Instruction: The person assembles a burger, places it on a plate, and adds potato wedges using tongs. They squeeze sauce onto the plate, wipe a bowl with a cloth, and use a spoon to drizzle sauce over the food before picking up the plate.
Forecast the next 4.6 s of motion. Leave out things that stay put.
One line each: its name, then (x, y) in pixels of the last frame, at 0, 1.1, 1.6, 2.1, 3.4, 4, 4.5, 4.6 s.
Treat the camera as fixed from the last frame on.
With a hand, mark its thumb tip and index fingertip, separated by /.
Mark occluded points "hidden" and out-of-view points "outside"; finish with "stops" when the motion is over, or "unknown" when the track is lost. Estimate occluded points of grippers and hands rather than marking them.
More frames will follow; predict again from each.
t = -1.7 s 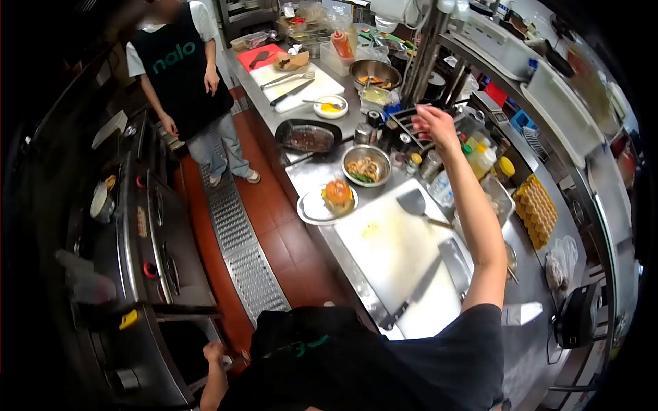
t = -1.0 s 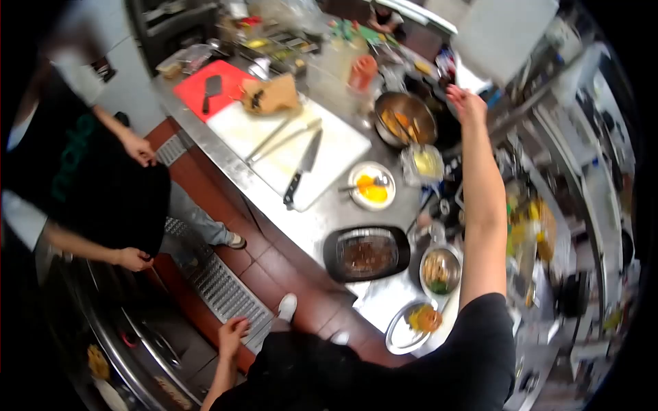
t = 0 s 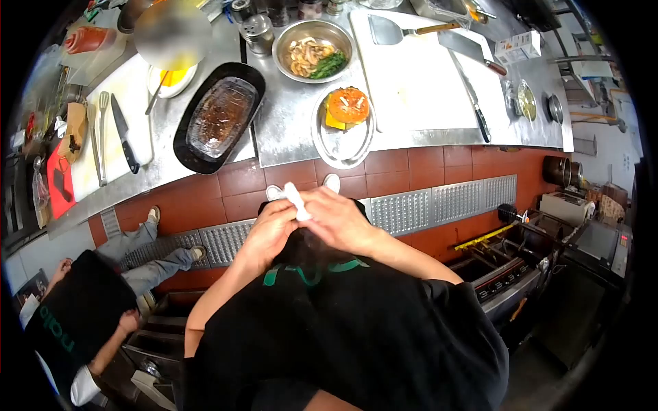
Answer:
white paper towel: (297, 202) (359, 138) (337, 142) (351, 141) (165, 200) (171, 116) (143, 162) (140, 171)
metal spoon: (157, 92) (157, 92) (157, 92) (157, 92) (157, 92) (164, 55) (162, 70) (162, 70)
left hand: (298, 205)/(307, 203) (324, 155)/(330, 166) (324, 158)/(332, 164) (325, 157)/(332, 165) (145, 173)/(159, 179) (164, 91)/(163, 88) (134, 123)/(138, 139) (127, 130)/(132, 148)
right hand: (304, 220)/(305, 211) (354, 156)/(354, 137) (332, 160)/(333, 145) (341, 159)/(339, 149) (192, 145)/(182, 137) (164, 66)/(165, 61) (181, 64)/(184, 55) (182, 36)/(184, 30)

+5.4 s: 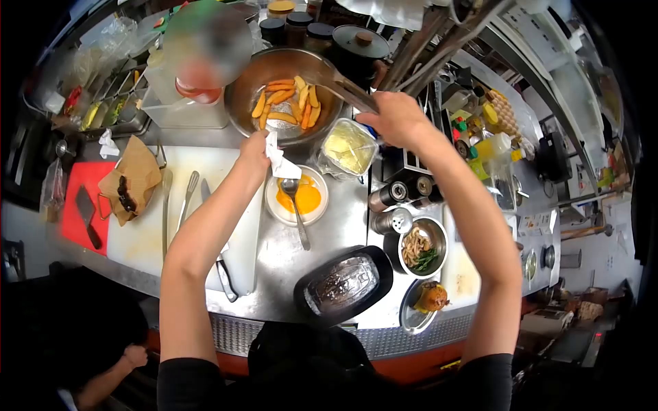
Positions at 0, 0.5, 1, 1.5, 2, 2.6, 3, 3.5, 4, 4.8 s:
white paper towel: (281, 160) (334, 242) (387, 394) (406, 404) (404, 401) (409, 403) (404, 405) (404, 406) (413, 402) (407, 399)
large steel mixing bowl: (283, 98) (353, 163) (420, 387) outside (388, 400) (392, 395) (390, 393) (386, 399) (394, 398) (391, 388)
metal serving tongs: (352, 96) (413, 164) (460, 331) (428, 373) (437, 361) (454, 316) (457, 333) (441, 355) (416, 358) (456, 332)
potato wedge: hidden hidden (370, 293) (377, 335) (383, 366) (425, 322) stops
potato wedge: hidden hidden hidden hidden hidden (382, 365) (381, 363) (378, 369) (388, 375) (429, 340)
potato wedge: hidden hidden hidden hidden (372, 397) (383, 398) (378, 397) (374, 401) (386, 395) (385, 388)
left hand: (270, 130)/(274, 129) (318, 198)/(320, 196) (376, 379)/(370, 372) (386, 401)/(377, 398) (383, 399)/(377, 396) (391, 403)/(385, 401) (387, 403)/(379, 401) (384, 405)/(375, 402) (394, 400)/(387, 397) (388, 397)/(381, 394)
right hand: (359, 117)/(375, 106) (438, 204)/(451, 190) (479, 348)/(481, 325) (441, 385)/(443, 374) (457, 373)/(453, 355) (474, 319)/(469, 309) (480, 331)/(469, 327) (463, 358)/(458, 347) (437, 361)/(431, 352) (472, 338)/(469, 326)

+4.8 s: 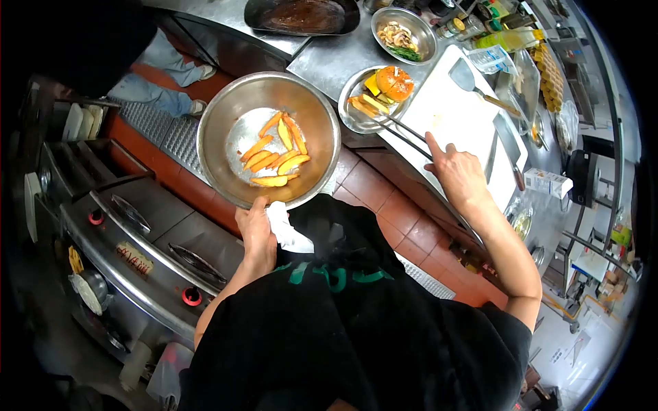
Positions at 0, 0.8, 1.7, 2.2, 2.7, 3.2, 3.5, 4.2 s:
metal serving tongs: (408, 135) (361, 127) (407, 144) (332, 159) (417, 132) (405, 143) (401, 141) (372, 147)
potato wedge: (293, 163) (291, 157) (298, 160) (296, 158) (363, 98) (372, 102) (372, 102) hidden
potato wedge: (269, 181) (270, 176) (277, 178) (285, 175) (291, 163) (291, 159) stops
right hand: (429, 166)/(431, 134) (402, 166)/(394, 131) (429, 179)/(428, 144) (390, 168)/(362, 148) (444, 163)/(442, 135) (435, 175)/(433, 142) (427, 169)/(424, 142) (412, 169)/(398, 134)

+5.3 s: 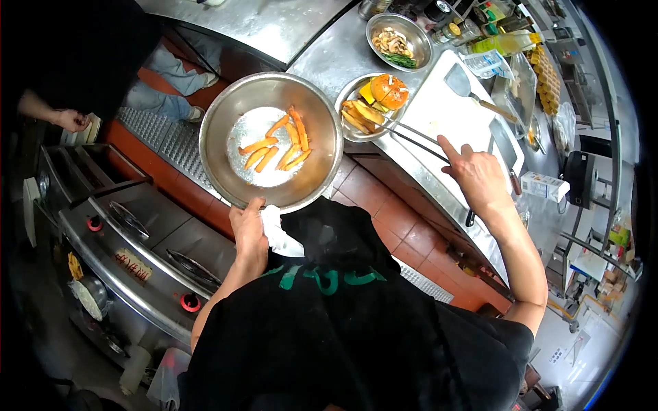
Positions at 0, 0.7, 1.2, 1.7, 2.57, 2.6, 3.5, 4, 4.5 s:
white paper towel: (280, 234) (279, 235) (273, 236) (239, 201) (57, 227) (57, 230) (45, 177) (208, 123) (296, 148)
large steel mixing bowl: (270, 143) (266, 145) (255, 149) (200, 115) (33, 220) (33, 220) hidden hidden hidden
metal serving tongs: (416, 139) (402, 153) (378, 136) (249, 140) hidden hidden hidden hidden hidden
red sauce squeeze bottle: hidden hidden hidden outside outside outside outside (400, 163) (397, 189)
left hand: (262, 196)/(254, 196) (259, 199)/(253, 197) (251, 203)/(243, 194) (209, 169)/(216, 170) (45, 226)/(47, 222) (45, 223)/(48, 220) (40, 158)/(44, 160) (250, 121)/(258, 123) (336, 139)/(352, 132)
right hand: (450, 169)/(444, 137) (430, 178)/(424, 146) (410, 174)/(407, 133) (284, 124)/(281, 79) (244, 6)/(252, 3) outside outside (399, 190)/(422, 122) (385, 207)/(411, 150)

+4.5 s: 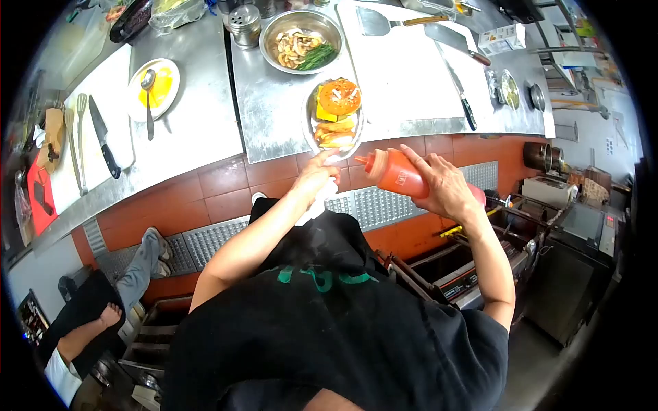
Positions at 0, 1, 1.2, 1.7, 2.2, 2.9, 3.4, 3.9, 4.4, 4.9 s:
white paper towel: (316, 204) (300, 216) (296, 217) (296, 216) hidden hidden (321, 169) (321, 166) (309, 168) (269, 188)
red sauce squeeze bottle: (416, 179) (397, 161) (397, 161) (397, 159) (418, 177) (430, 180) (434, 180) (431, 182) (409, 171) (393, 171)
left hand: (337, 173)/(339, 151) (312, 186)/(317, 187) (308, 188)/(312, 188) (306, 186)/(311, 188) (306, 159)/(302, 159) (320, 152)/(318, 147) (323, 134)/(323, 130) (321, 131)/(322, 126) (306, 146)/(304, 135) (277, 175)/(273, 174)
right hand: (418, 197)/(404, 144) (388, 169)/(366, 128) (385, 167)/(365, 128) (389, 161)/(367, 127) (406, 187)/(396, 139) (419, 191)/(413, 144) (422, 190)/(418, 144) (418, 190)/(417, 144) (396, 180)/(391, 134) (377, 176)/(371, 134)

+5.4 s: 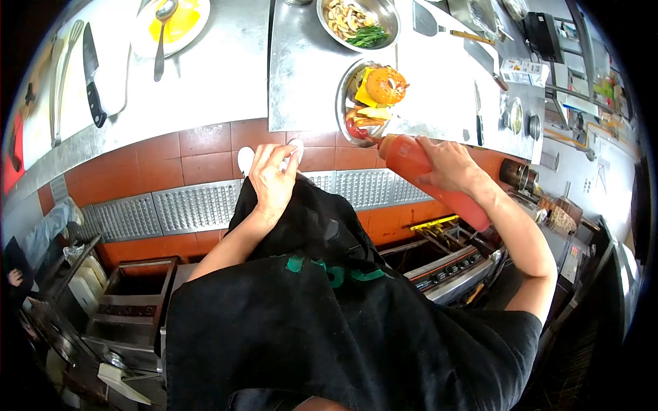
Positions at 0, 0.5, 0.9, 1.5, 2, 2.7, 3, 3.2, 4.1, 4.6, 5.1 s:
white paper towel: (285, 163) (285, 163) (230, 190) (158, 194) (167, 81) (177, 70) (165, 59) (145, 53) (158, 79) (134, 101) (151, 99)
red sauce squeeze bottle: (433, 179) (438, 179) (382, 173) outside stops
metal spoon: (161, 37) (161, 37) (161, 37) (161, 37) (161, 37) (185, 37) (185, 41) (186, 39) (171, 18) (205, 27) (288, 24)
white bowl of yellow sauce: (172, 23) (172, 23) (172, 23) (172, 23) (172, 23) (172, 23) (172, 23) (172, 23) (176, 30) (179, 47) (248, 13)
left hand: (297, 153)/(293, 150) (297, 153)/(293, 150) (215, 162)/(221, 159) (134, 156)/(140, 157) (157, 53)/(148, 53) (161, 62)/(159, 56) (155, 58)/(154, 61) (133, 72)/(139, 73) (160, 55)/(148, 52) (144, 72)/(144, 65) (191, 33)/(186, 14)
right hand: (423, 176)/(423, 139) (426, 178)/(427, 138) (382, 197)/(380, 136) outside (178, 90)/(165, 71) (193, 50)/(201, 35) (189, 58)/(196, 47) (188, 54)/(195, 43) (191, 18)/(185, 11) (245, 20)/(238, 16) (385, 20)/(361, 13)

